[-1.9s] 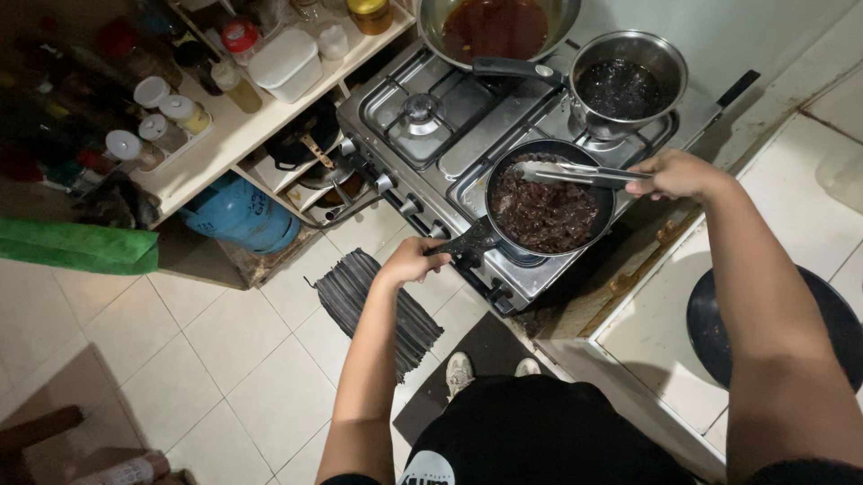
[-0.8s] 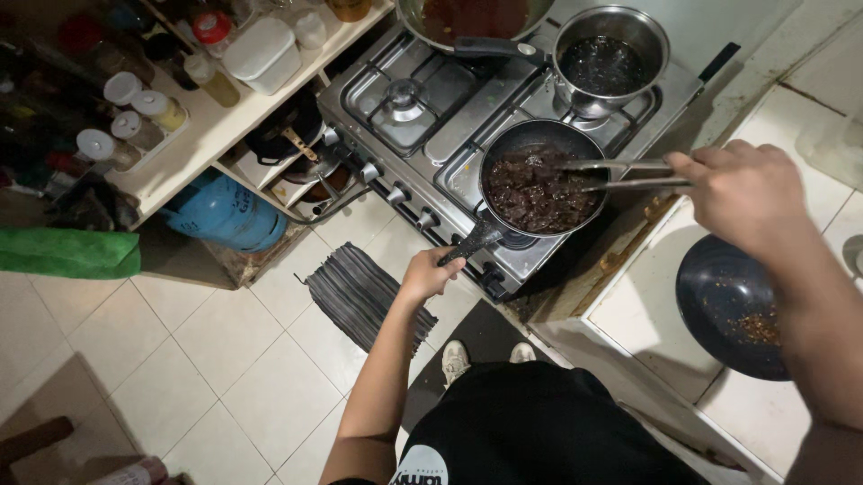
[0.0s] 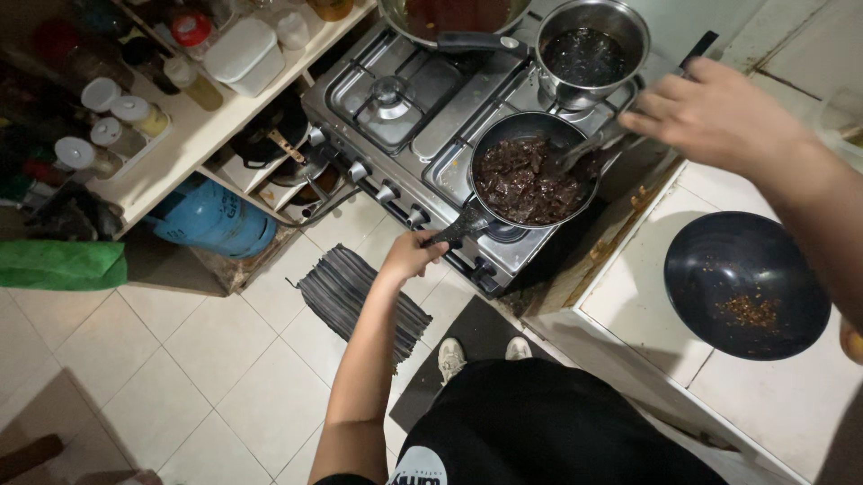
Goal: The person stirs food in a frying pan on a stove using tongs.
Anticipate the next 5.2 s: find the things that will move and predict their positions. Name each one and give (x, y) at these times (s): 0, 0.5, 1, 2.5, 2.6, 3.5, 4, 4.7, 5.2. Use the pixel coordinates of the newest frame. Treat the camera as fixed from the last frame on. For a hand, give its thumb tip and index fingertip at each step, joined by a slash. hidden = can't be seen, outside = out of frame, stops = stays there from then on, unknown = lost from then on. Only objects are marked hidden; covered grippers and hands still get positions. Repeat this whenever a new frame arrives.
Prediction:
small black frying pan with dark meat: (534, 170) (529, 167) (519, 161) (512, 167) (513, 167) (508, 162) (508, 161) (510, 163) (513, 174)
metal tongs: (601, 147) (605, 163) (542, 195) (579, 180) (591, 170) (550, 190) (546, 167) (595, 150) (554, 144)
left hand: (445, 245)/(445, 237) (439, 239)/(442, 233) (456, 255)/(453, 249) (460, 262)/(458, 257) (459, 262)/(456, 256) (454, 256)/(452, 248) (453, 253)/(451, 247) (453, 255)/(448, 248) (426, 249)/(423, 240)
right hand: (672, 121)/(626, 108) (660, 130)/(630, 127) (570, 233)/(573, 184) (611, 210)/(613, 176) (623, 204)/(625, 165) (600, 220)/(572, 188) (565, 197)/(582, 160) (627, 172)/(635, 157) (588, 161)/(597, 142)

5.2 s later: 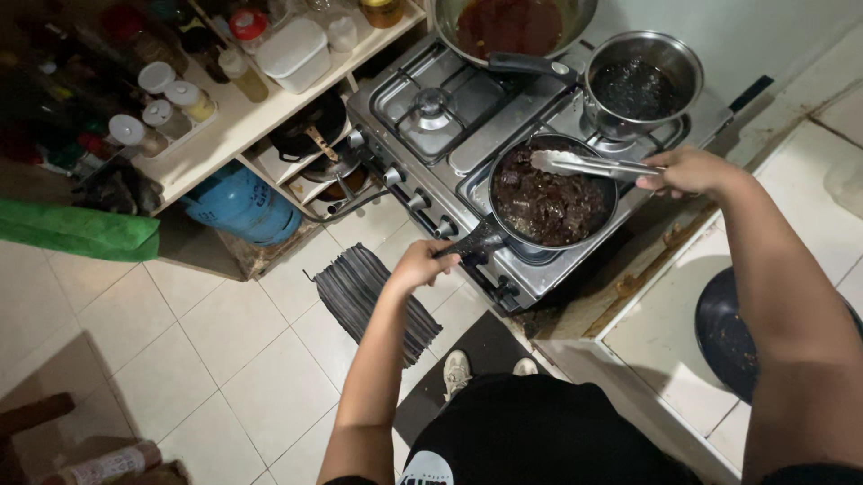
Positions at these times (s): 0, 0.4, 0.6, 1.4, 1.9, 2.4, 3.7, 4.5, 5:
metal tongs: (597, 166) (596, 178) (607, 188) (617, 187) (630, 172) (616, 215) (567, 224) (580, 211) (606, 201)
left hand: (457, 257)/(454, 247) (456, 256)/(453, 249) (464, 257)/(461, 249) (490, 265)/(486, 260) (480, 260)/(477, 256) (492, 264)/(484, 269) (511, 274)/(513, 286) (513, 277)/(514, 288) (505, 273)/(508, 282)
right hand: (632, 186)/(642, 167) (632, 194)/(625, 168) (653, 206)/(644, 179) (665, 188)/(633, 165) (700, 142)/(650, 139) (649, 246)/(644, 206) (585, 271)/(580, 227) (587, 249)/(603, 215) (615, 231)/(633, 205)

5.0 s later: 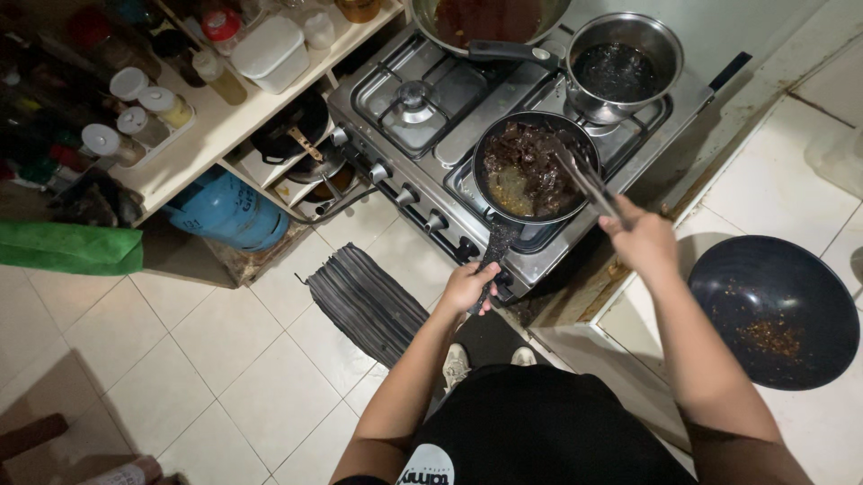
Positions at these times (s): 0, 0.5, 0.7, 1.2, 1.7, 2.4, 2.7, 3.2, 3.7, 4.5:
small black frying pan with dark meat: (537, 167) (534, 164) (533, 161) (532, 154) (523, 151) stops
metal tongs: (591, 186) (577, 197) (593, 178) (578, 185) (561, 190) (564, 159) (571, 160) (549, 181) (524, 185) (514, 205)
left hand: (495, 264)/(498, 273) (487, 256)/(487, 267) (483, 253)/(483, 262) (465, 241)/(454, 231) (445, 234)/(436, 216) (424, 221)/(413, 203) (426, 222)/(416, 202) (440, 235)/(428, 216) (449, 247)/(454, 249) (450, 248)/(454, 254)
right hand: (601, 215)/(617, 188) (594, 226)/(607, 206) (600, 205)/(614, 181) (594, 225)/(603, 190) (566, 217)/(591, 185) (609, 212)/(615, 170) (633, 143)/(615, 132) (591, 216)/(585, 169) (525, 229)/(551, 195) (523, 237)/(537, 210)

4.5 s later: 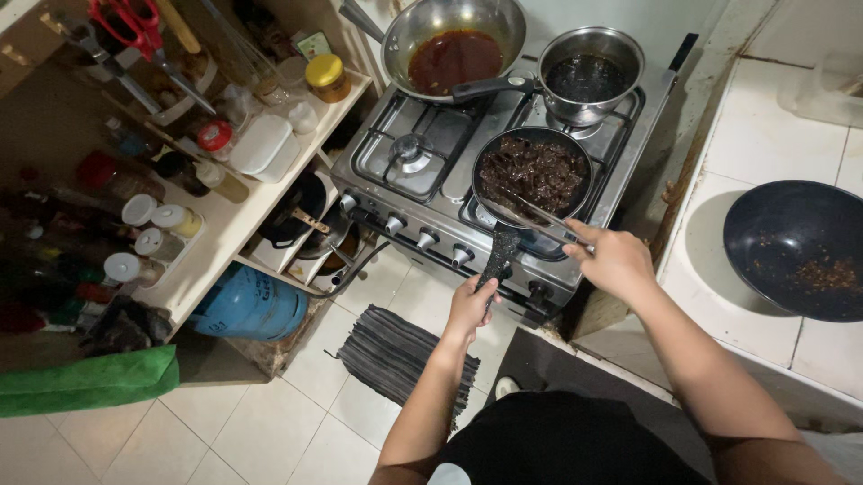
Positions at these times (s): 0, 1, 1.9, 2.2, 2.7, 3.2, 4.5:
metal tongs: (546, 222) (614, 175) (567, 154) (603, 158) (606, 160) (579, 175) (637, 148)
left hand: (494, 279)/(498, 284) (497, 280)/(500, 283) (482, 267)/(484, 265) (490, 271)/(493, 275) (507, 275)/(513, 282) (511, 274)/(513, 274) (499, 272)/(504, 273)
right hand: (565, 248)/(568, 221) (637, 192)/(649, 180) (591, 164)/(591, 142) (632, 164)/(627, 140) (638, 163)/(646, 163) (609, 190)/(609, 173) (648, 135)/(675, 148)

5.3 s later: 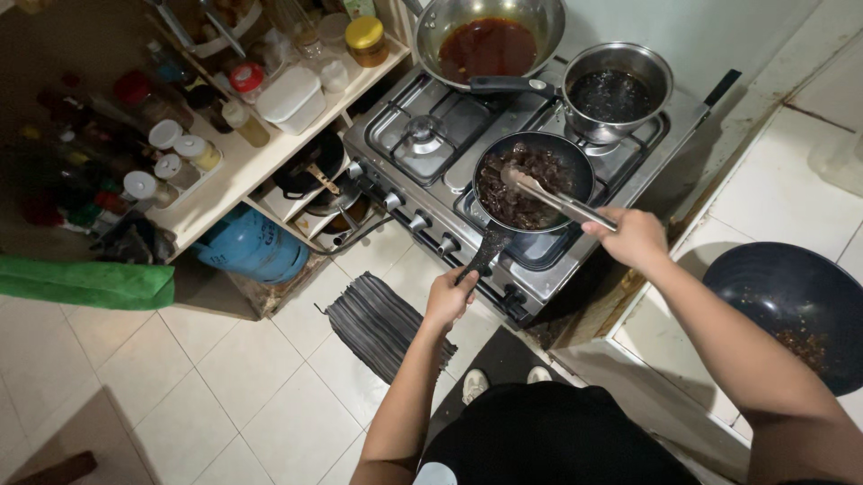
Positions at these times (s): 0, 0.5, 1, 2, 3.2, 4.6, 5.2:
metal tongs: (564, 203) (612, 167) (556, 214) (573, 198) (575, 205) (566, 200) (594, 192)
right hand: (581, 223)/(594, 213) (661, 166)/(647, 140) (600, 248)/(584, 219) (596, 218)/(602, 210) (630, 226)/(605, 197) (603, 218)/(614, 221) (624, 209)/(627, 187)

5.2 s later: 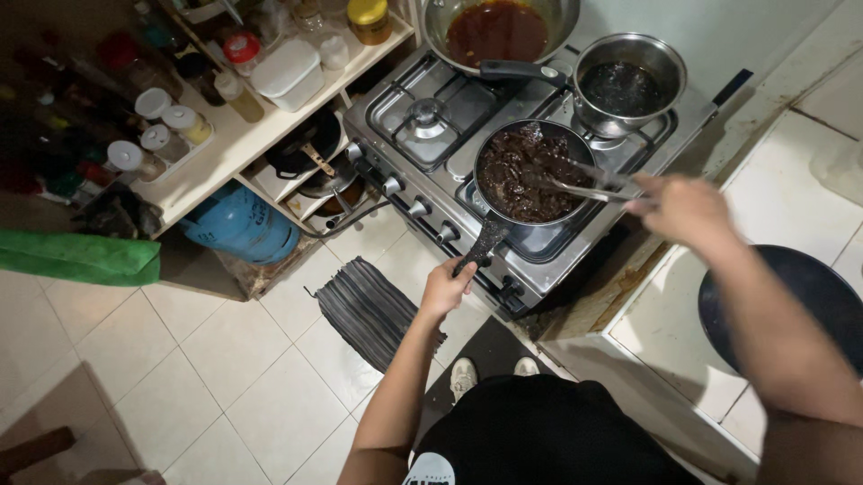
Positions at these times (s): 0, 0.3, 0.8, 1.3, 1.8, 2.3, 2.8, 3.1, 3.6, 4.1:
metal tongs: (600, 185) (606, 166) (568, 190) (519, 187) (548, 192) (599, 178) (602, 169) (584, 159) (579, 169) (599, 193)
left hand: (473, 262)/(473, 264) (465, 256)/(469, 254) (475, 260)/(473, 256) (503, 266)/(502, 262) (501, 269)/(499, 263) (497, 267)/(497, 261) (477, 271)/(478, 270) (454, 269)/(453, 265) (450, 267)/(452, 263) (465, 268)/(468, 268)
right hand: (629, 204)/(633, 181) (657, 170)/(629, 145) (610, 216)/(615, 188) (527, 236)/(541, 199) (555, 228)/(578, 203) (616, 207)/(632, 196) (625, 190)/(633, 191) (632, 163)/(640, 167) (613, 179)/(617, 168) (650, 207)/(638, 178)

